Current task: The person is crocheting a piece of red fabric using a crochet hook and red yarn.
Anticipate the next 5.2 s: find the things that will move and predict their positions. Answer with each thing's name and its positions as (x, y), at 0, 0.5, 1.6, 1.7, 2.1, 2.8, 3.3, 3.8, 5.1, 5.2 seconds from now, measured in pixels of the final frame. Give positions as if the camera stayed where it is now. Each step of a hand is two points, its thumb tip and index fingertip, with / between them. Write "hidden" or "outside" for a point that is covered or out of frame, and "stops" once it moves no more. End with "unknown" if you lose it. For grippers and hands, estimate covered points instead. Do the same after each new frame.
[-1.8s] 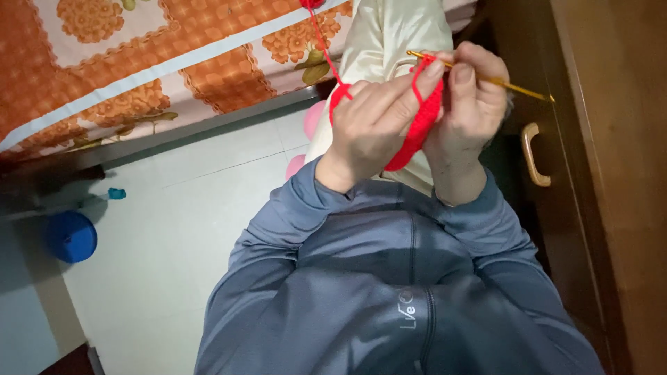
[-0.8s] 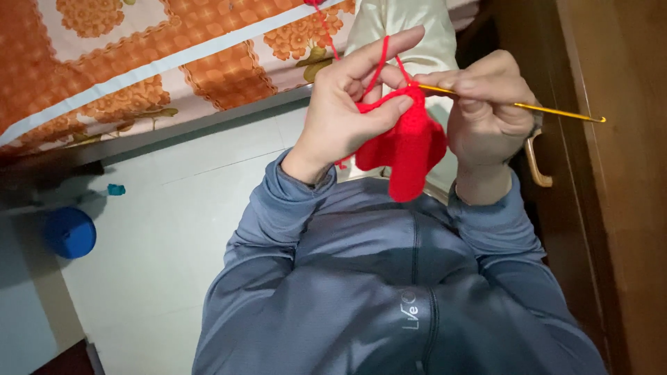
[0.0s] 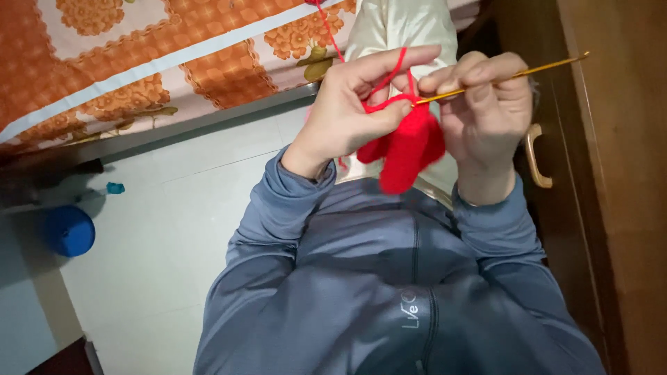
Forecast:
gold crochet hook: (500, 79) (482, 80) (504, 66) (510, 63) (523, 69) (476, 126) (532, 113) (505, 99) (524, 105) (530, 103)
red crocheted fabric piece: (403, 142) (411, 137) (403, 151) (403, 151) (407, 145) (410, 130) (402, 143) (417, 144) (396, 150) (394, 153)
left hand: (410, 104)/(431, 52) (422, 95)/(430, 43) (405, 99)/(423, 53) (406, 96)/(422, 51) (404, 93)/(422, 49) (421, 89)/(412, 24) (408, 89)/(420, 51) (409, 83)/(424, 47) (396, 114)/(424, 43) (398, 116)/(428, 47)
right hand: (474, 84)/(472, 81) (448, 87)/(428, 84) (469, 77)/(452, 77) (471, 76)/(455, 78) (469, 76)/(460, 71) (445, 90)/(445, 81) (490, 110)/(478, 97) (467, 88)/(456, 79) (469, 96)/(456, 103) (479, 103)/(461, 101)

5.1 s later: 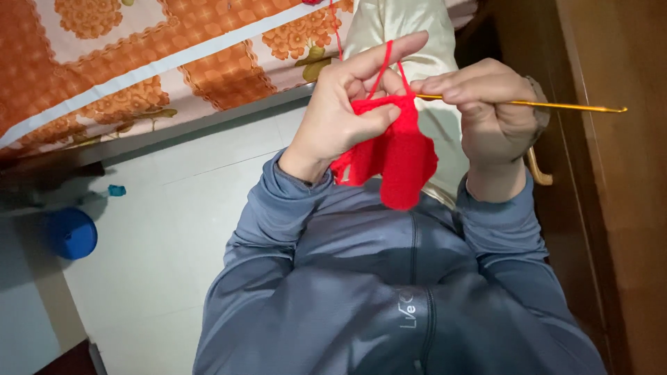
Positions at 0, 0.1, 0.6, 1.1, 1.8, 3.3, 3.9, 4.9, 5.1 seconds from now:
gold crochet hook: (519, 102) (525, 100) (490, 73) (487, 72) (514, 66) (514, 70) (496, 69) (518, 95) (520, 78)
red crocheted fabric piece: (392, 149) (390, 152) (405, 130) (419, 139) (404, 141) (405, 132) (427, 107) (389, 143) (390, 147)
left hand: (391, 113)/(418, 41) (393, 115)/(422, 45) (408, 97)/(423, 38) (413, 96)/(421, 31) (396, 90)/(397, 25) (398, 80)/(409, 46) (425, 81)/(423, 52) (399, 102)/(414, 34) (402, 103)/(419, 42)
right hand: (464, 94)/(451, 101) (474, 101)/(456, 99) (466, 82)/(450, 83) (456, 71)/(441, 75) (475, 75)/(458, 73) (486, 69)/(481, 69) (478, 61)/(477, 45) (477, 90)/(469, 81) (488, 80)/(479, 76)

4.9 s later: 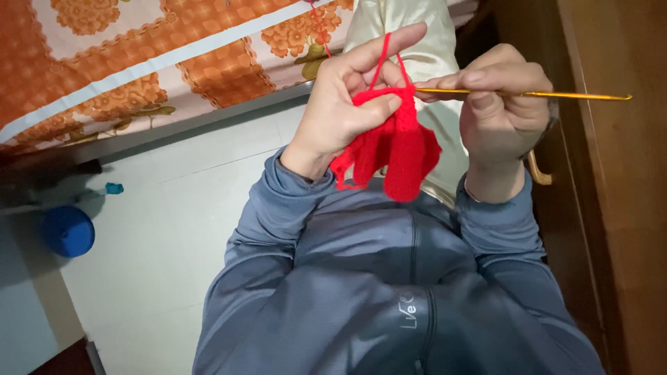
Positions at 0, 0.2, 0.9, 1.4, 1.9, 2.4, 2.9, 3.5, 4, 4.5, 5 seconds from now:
gold crochet hook: (521, 94) (523, 77) (494, 80) (494, 64) (516, 67) (515, 105) (479, 133) (532, 101) (503, 87) (481, 61) (492, 90)
red crocheted fabric piece: (390, 142) (391, 146) (414, 124) (403, 138) (405, 132) (410, 122) (406, 135) (403, 133) (415, 120) (429, 92) (411, 127)
left hand: (401, 100)/(416, 32) (403, 101)/(421, 40) (420, 98)/(423, 26) (402, 90)/(411, 37) (399, 86)/(407, 32) (395, 86)/(409, 30) (421, 94)/(423, 37) (401, 87)/(413, 53) (405, 83)/(419, 45) (423, 93)/(426, 60) (419, 90)/(410, 27)
right hand: (480, 89)/(471, 80) (490, 78)/(481, 74) (450, 79)/(451, 69) (466, 66)/(468, 54) (482, 67)/(484, 64) (471, 92)/(457, 87) (444, 103)/(446, 107) (493, 88)/(483, 91) (485, 83)/(479, 78) (480, 60)/(483, 41) (457, 84)/(458, 78)

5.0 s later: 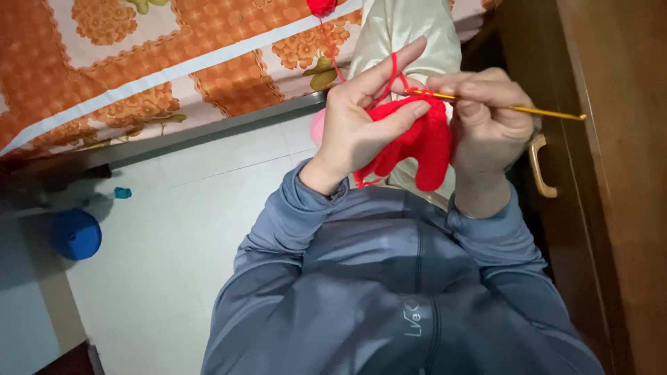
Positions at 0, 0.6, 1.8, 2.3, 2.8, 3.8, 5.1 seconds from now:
gold crochet hook: (496, 104) (530, 109) (494, 83) (521, 83) (526, 110) (525, 109) (498, 73)
red crocheted fabric piece: (417, 139) (401, 161) (422, 135) (420, 139) (420, 134) (414, 133) (437, 114)
left hand: (425, 103)/(417, 43) (407, 122)/(433, 68) (420, 104)/(424, 53) (413, 99)/(419, 48) (412, 95)/(416, 45) (409, 98)/(418, 73) (426, 104)/(435, 74)
right hand: (462, 98)/(463, 92) (495, 111)/(490, 91) (471, 83)/(460, 82) (486, 87)/(480, 84) (473, 96)/(463, 94) (490, 103)/(487, 105) (499, 72)/(498, 54)

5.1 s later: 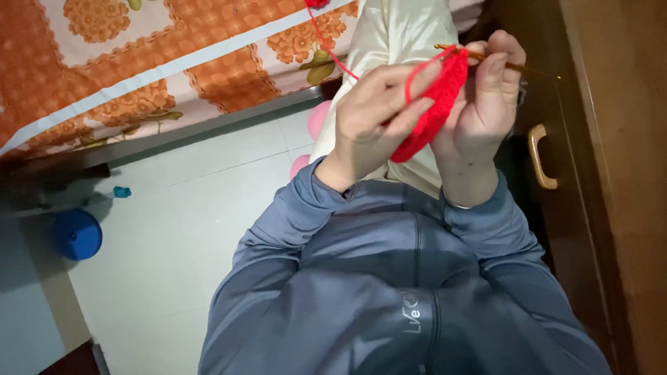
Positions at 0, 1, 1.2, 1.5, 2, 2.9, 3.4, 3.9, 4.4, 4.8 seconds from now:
gold crochet hook: (498, 63) (516, 106) (525, 94) (501, 73) (488, 84) (528, 78) (534, 78) (504, 134) (520, 129) (526, 90)
red crocheted fabric piece: (436, 106) (403, 137) (403, 139) (415, 125) (420, 130) (423, 127) (422, 129) (424, 121) (409, 134) (416, 124)
left hand: (424, 96)/(433, 65) (392, 104)/(418, 37) (397, 100)/(421, 39) (418, 90)/(424, 30) (426, 94)/(418, 35) (411, 86)/(406, 20) (408, 85)/(407, 23) (417, 87)/(407, 26) (409, 89)/(420, 45) (401, 84)/(416, 47)
right hand: (499, 61)/(498, 42) (479, 98)/(464, 88) (488, 87)/(470, 85) (485, 75)/(477, 70) (451, 82)/(444, 80) (496, 73)/(484, 73) (505, 72)/(493, 73) (466, 109)/(459, 100) (486, 107)/(478, 110) (505, 79)/(489, 81)

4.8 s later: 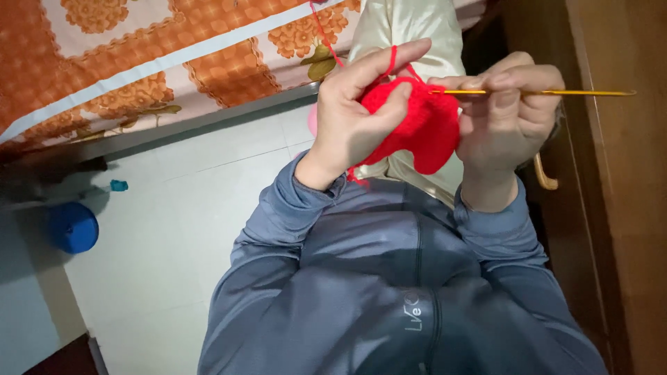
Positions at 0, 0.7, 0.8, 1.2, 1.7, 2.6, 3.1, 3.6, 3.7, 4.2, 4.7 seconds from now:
gold crochet hook: (532, 93) (513, 99) (500, 86) (489, 64) (483, 60) (526, 107) (505, 76) (497, 89) (503, 85) (514, 71) (530, 82)
red crocheted fabric piece: (419, 125) (434, 111) (436, 99) (419, 112) (426, 104) (407, 139) (411, 131) (426, 130) (425, 128) (416, 133) (415, 129)
left hand: (404, 85)/(421, 47) (423, 88)/(440, 59) (424, 93)/(446, 69) (425, 84)/(420, 28) (427, 85)/(431, 55) (408, 104)/(430, 54) (423, 103)/(432, 38) (427, 101)/(430, 33) (411, 110)/(433, 34) (408, 95)/(411, 25) (403, 88)/(406, 23)
right hand: (511, 82)/(494, 83) (478, 85)/(475, 71) (483, 81)/(482, 63) (490, 62)/(485, 47) (481, 57)/(475, 42) (485, 99)/(466, 93) (485, 77)/(477, 75) (471, 91)/(460, 87) (476, 82)/(464, 84) (499, 71)/(480, 70) (501, 79)/(490, 75)

